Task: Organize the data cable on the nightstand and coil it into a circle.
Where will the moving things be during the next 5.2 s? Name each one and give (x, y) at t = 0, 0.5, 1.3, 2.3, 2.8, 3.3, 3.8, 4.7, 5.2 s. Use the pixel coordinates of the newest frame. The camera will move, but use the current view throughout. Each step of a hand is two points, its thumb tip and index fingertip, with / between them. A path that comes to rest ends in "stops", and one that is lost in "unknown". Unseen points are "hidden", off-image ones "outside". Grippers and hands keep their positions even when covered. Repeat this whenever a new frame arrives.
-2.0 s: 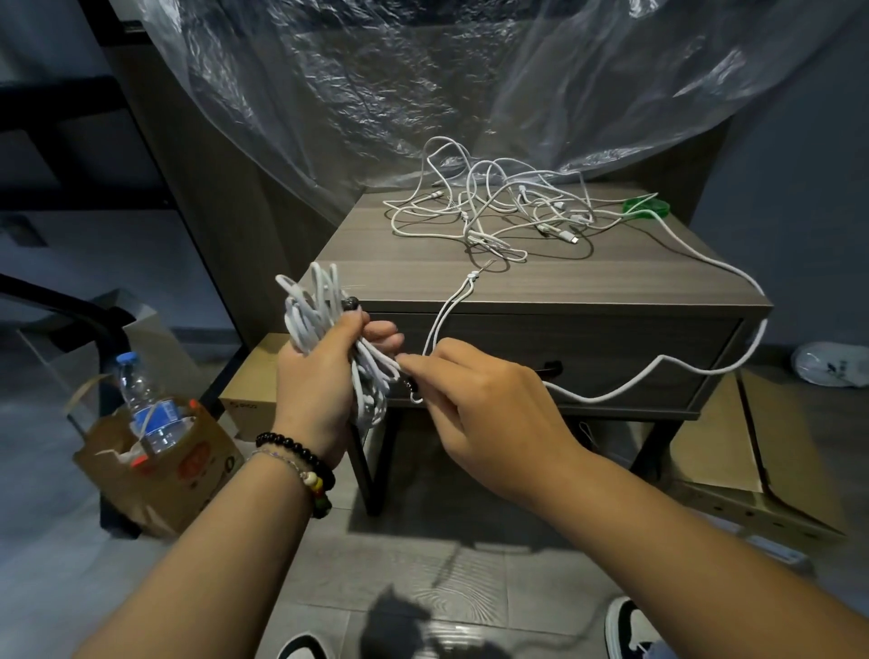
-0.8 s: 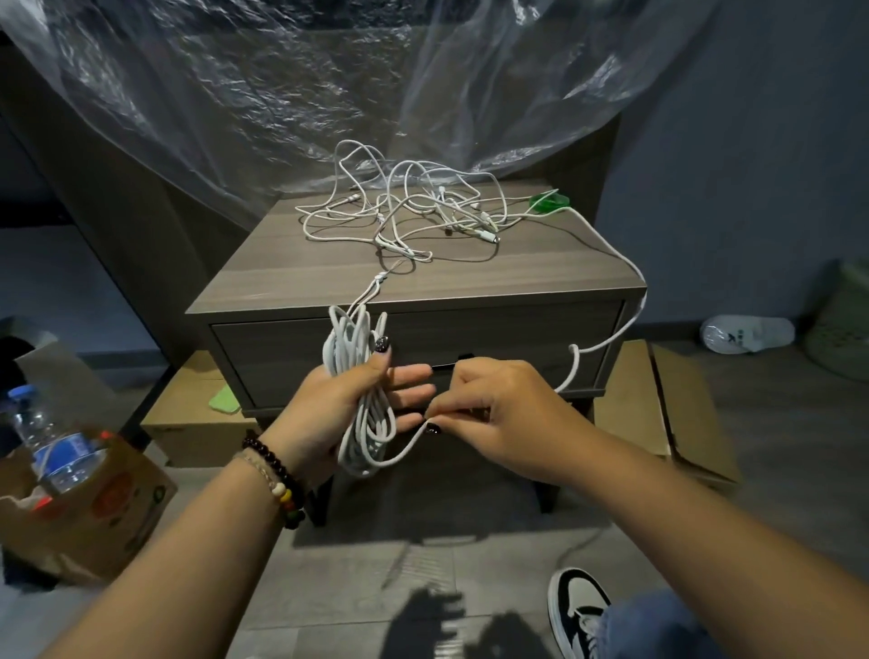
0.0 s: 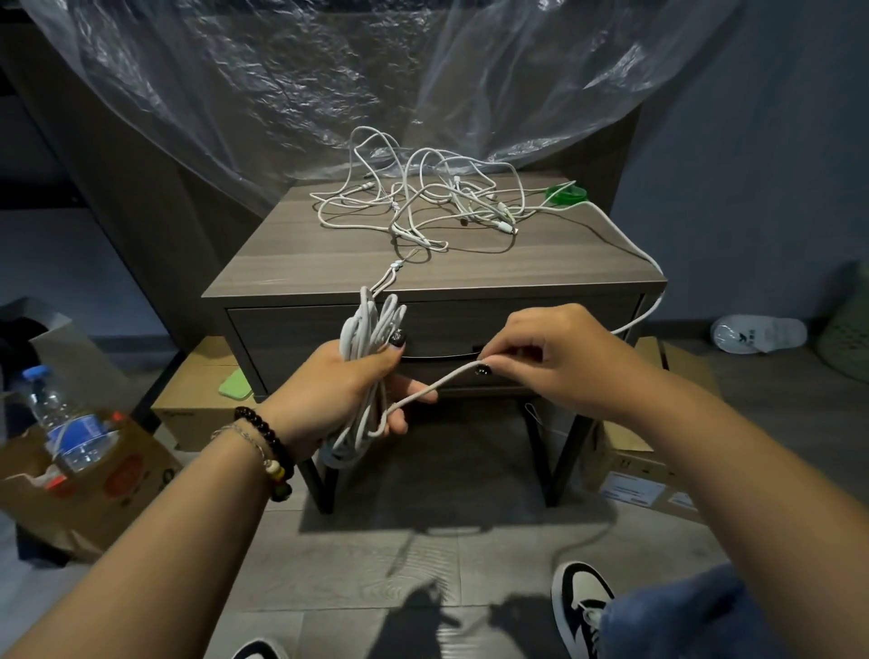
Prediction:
long white coiled data cable: (364, 374) (394, 372) (325, 365) (376, 366) (340, 353) (324, 340) (386, 337) (434, 376) (369, 335)
left hand: (403, 343)/(403, 358) (431, 385)/(424, 392) (346, 378)/(348, 376) (416, 332)/(406, 352) (370, 305)/(393, 321) (355, 308)/(355, 303) (431, 371)/(411, 336) (452, 400)/(435, 371) (398, 355)/(399, 344)
right hand: (483, 362)/(475, 357) (447, 335)/(460, 343) (535, 278)/(534, 276) (475, 305)/(446, 268) (392, 415)/(405, 413) (407, 384)/(405, 386) (440, 319)/(429, 290) (434, 285)/(409, 305) (450, 311)/(449, 263)

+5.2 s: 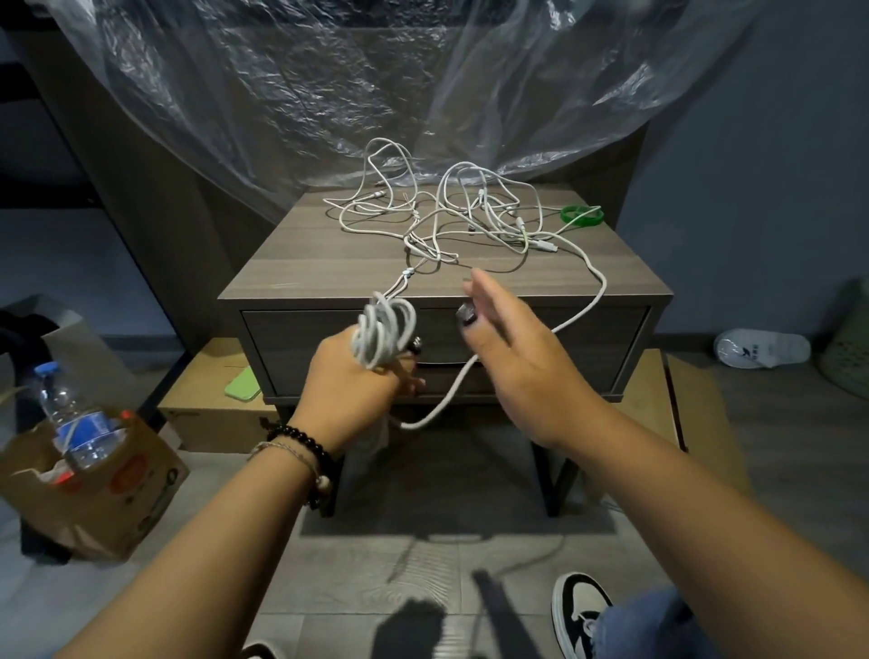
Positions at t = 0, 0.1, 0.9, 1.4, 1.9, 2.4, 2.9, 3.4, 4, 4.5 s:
long white coiled data cable: (383, 340) (356, 327) (346, 350) (351, 354) (378, 368) (318, 348) (323, 335) (310, 327) (429, 333) (446, 334)
tangle of white cables: (439, 209) (439, 209) (439, 209) (439, 209) (439, 209) (439, 209) (439, 209) (439, 209) (439, 209) (472, 193)
left hand: (410, 359)/(412, 349) (393, 331)/(391, 326) (412, 393)/(390, 354) (396, 392)/(388, 350) (414, 394)/(417, 378) (358, 325)/(363, 335) (352, 310)/(378, 314) (339, 286)/(340, 299) (465, 325)/(466, 325) (487, 325)/(498, 325)
right hand: (465, 318)/(463, 272) (447, 352)/(430, 339) (431, 351)/(427, 350) (454, 328)/(449, 334) (432, 338)/(426, 340) (471, 284)/(462, 282) (393, 350)/(380, 340) (517, 321)/(535, 251) (489, 305)/(512, 270) (496, 280)/(492, 280)

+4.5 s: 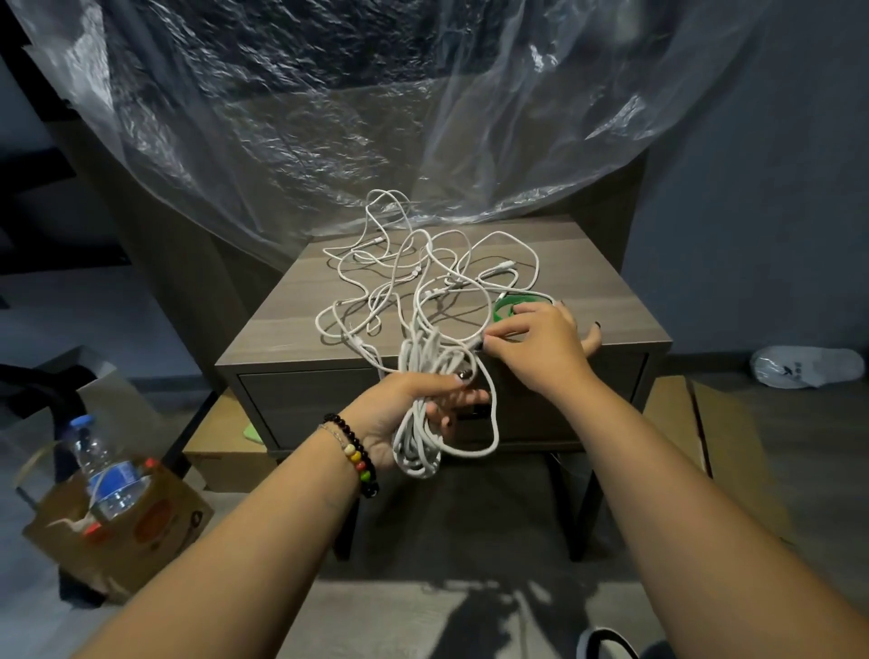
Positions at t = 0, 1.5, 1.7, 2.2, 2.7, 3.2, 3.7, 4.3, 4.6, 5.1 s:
long white coiled data cable: (429, 397) outside outside outside outside (284, 75) (306, 34) outside (205, 26) (77, 15)
tangle of white cables: (424, 279) (398, 224) (393, 213) (361, 201) (376, 218) (378, 210) (378, 210) (378, 225) (361, 233) (387, 243)
left hand: (468, 388)/(485, 383) outside outside outside outside (318, 100)/(300, 80) (345, 63)/(333, 44) outside/(256, 9) (245, 42)/(239, 52) (131, 31)/(129, 45)
right hand: (484, 333)/(480, 333) (468, 245)/(464, 238) (469, 235)/(467, 228) (404, 227)/(398, 183) (384, 230)/(397, 242) (327, 33)/(335, 41) outside (381, 201)/(375, 207) (312, 186)/(311, 183) (384, 189)/(374, 194)

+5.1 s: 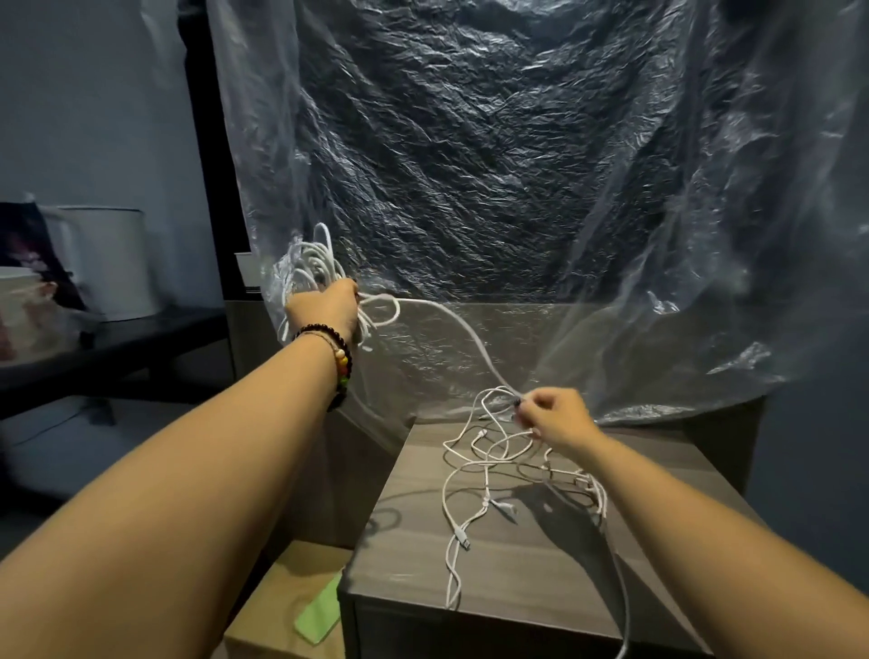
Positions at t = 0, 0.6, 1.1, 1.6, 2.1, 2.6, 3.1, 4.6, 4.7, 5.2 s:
long white coiled data cable: (322, 279) (460, 342) (409, 303) (391, 310) outside outside outside outside outside outside
left hand: (355, 290)/(347, 296) (499, 357)/(469, 360) (437, 298)/(424, 299) (441, 315)/(434, 321) outside outside outside outside outside outside
right hand: (520, 410)/(514, 419) (511, 241)/(489, 249) (544, 301)/(535, 296) (582, 482)/(566, 513) outside outside outside unknown

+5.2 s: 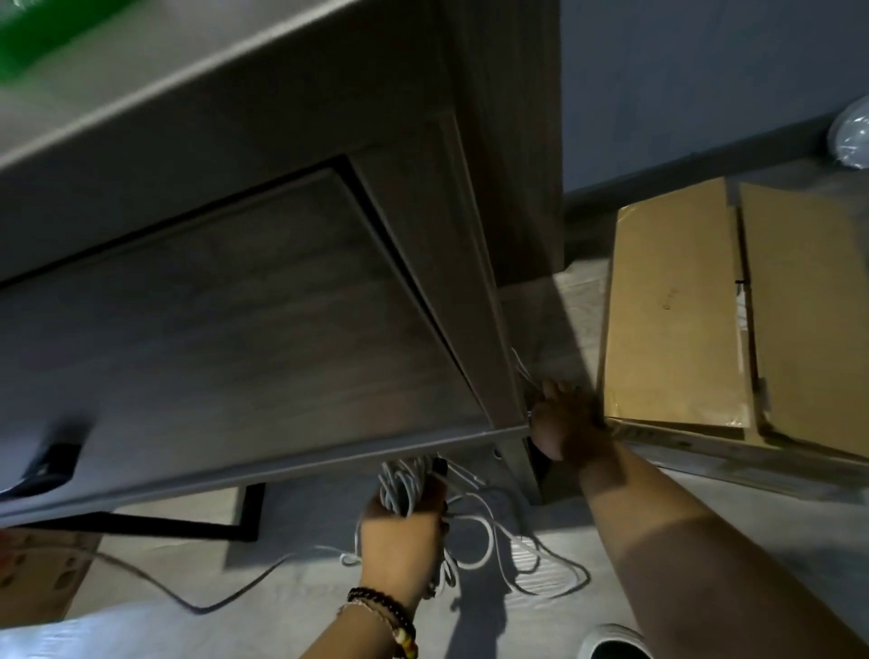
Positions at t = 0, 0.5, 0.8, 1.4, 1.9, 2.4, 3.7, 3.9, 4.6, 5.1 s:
long white coiled data cable: (410, 500) (406, 542) (376, 572) outside outside hidden hidden outside hidden hidden
thin white tie: (525, 376) (511, 453) (554, 443) hidden hidden hidden hidden hidden hidden hidden
thin white tie: hidden (556, 412) (567, 494) hidden hidden hidden hidden hidden hidden hidden
left hand: (442, 470)/(440, 496) (438, 520)/(437, 547) (415, 557)/(410, 587) outside outside unknown
right hand: (532, 413)/(534, 403) (538, 459)/(541, 445) (554, 482)/(552, 461) unknown

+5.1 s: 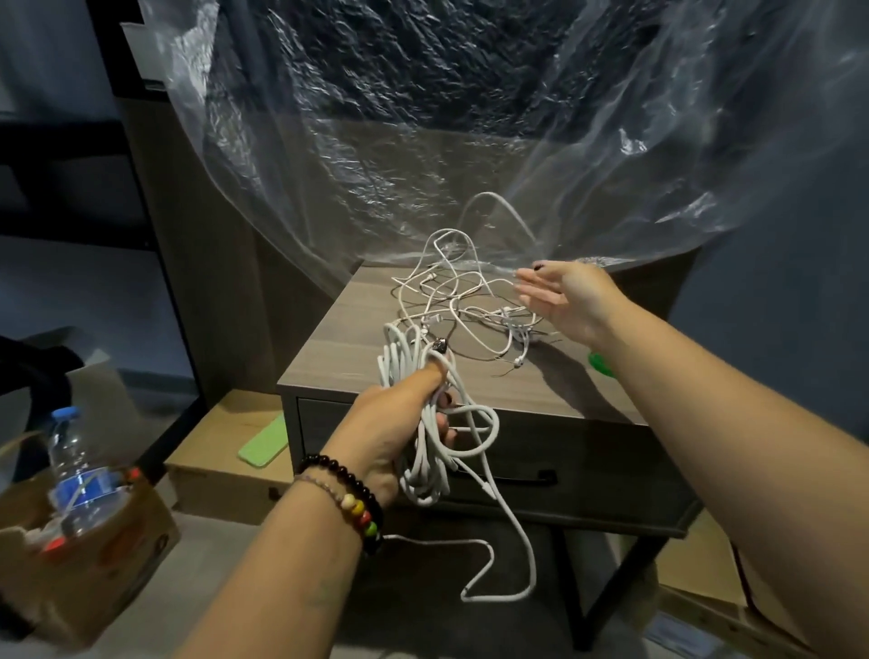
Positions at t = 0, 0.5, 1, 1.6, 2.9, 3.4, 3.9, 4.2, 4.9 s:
long white coiled data cable: (421, 408) (436, 449) (462, 497) (458, 572) (441, 571) (361, 466) (357, 469) (385, 510) (476, 583)
green strap roll: (602, 363) (577, 341) (581, 347) stops
left hand: (454, 350)/(463, 395) (474, 393)/(473, 434) (512, 468)/(512, 487) (516, 633)/(507, 602) (523, 610)/(530, 582) (401, 450)/(394, 436) (375, 407)/(387, 443) (469, 511)/(435, 496) (549, 604)/(529, 589)
right hand: (537, 277)/(525, 267) (545, 360)/(576, 349) (534, 471)/(507, 504) (615, 467)/(614, 514) (521, 599)/(544, 647) (649, 644)/outside (536, 623)/outside (547, 555)/(557, 579) (555, 559)/(555, 569)

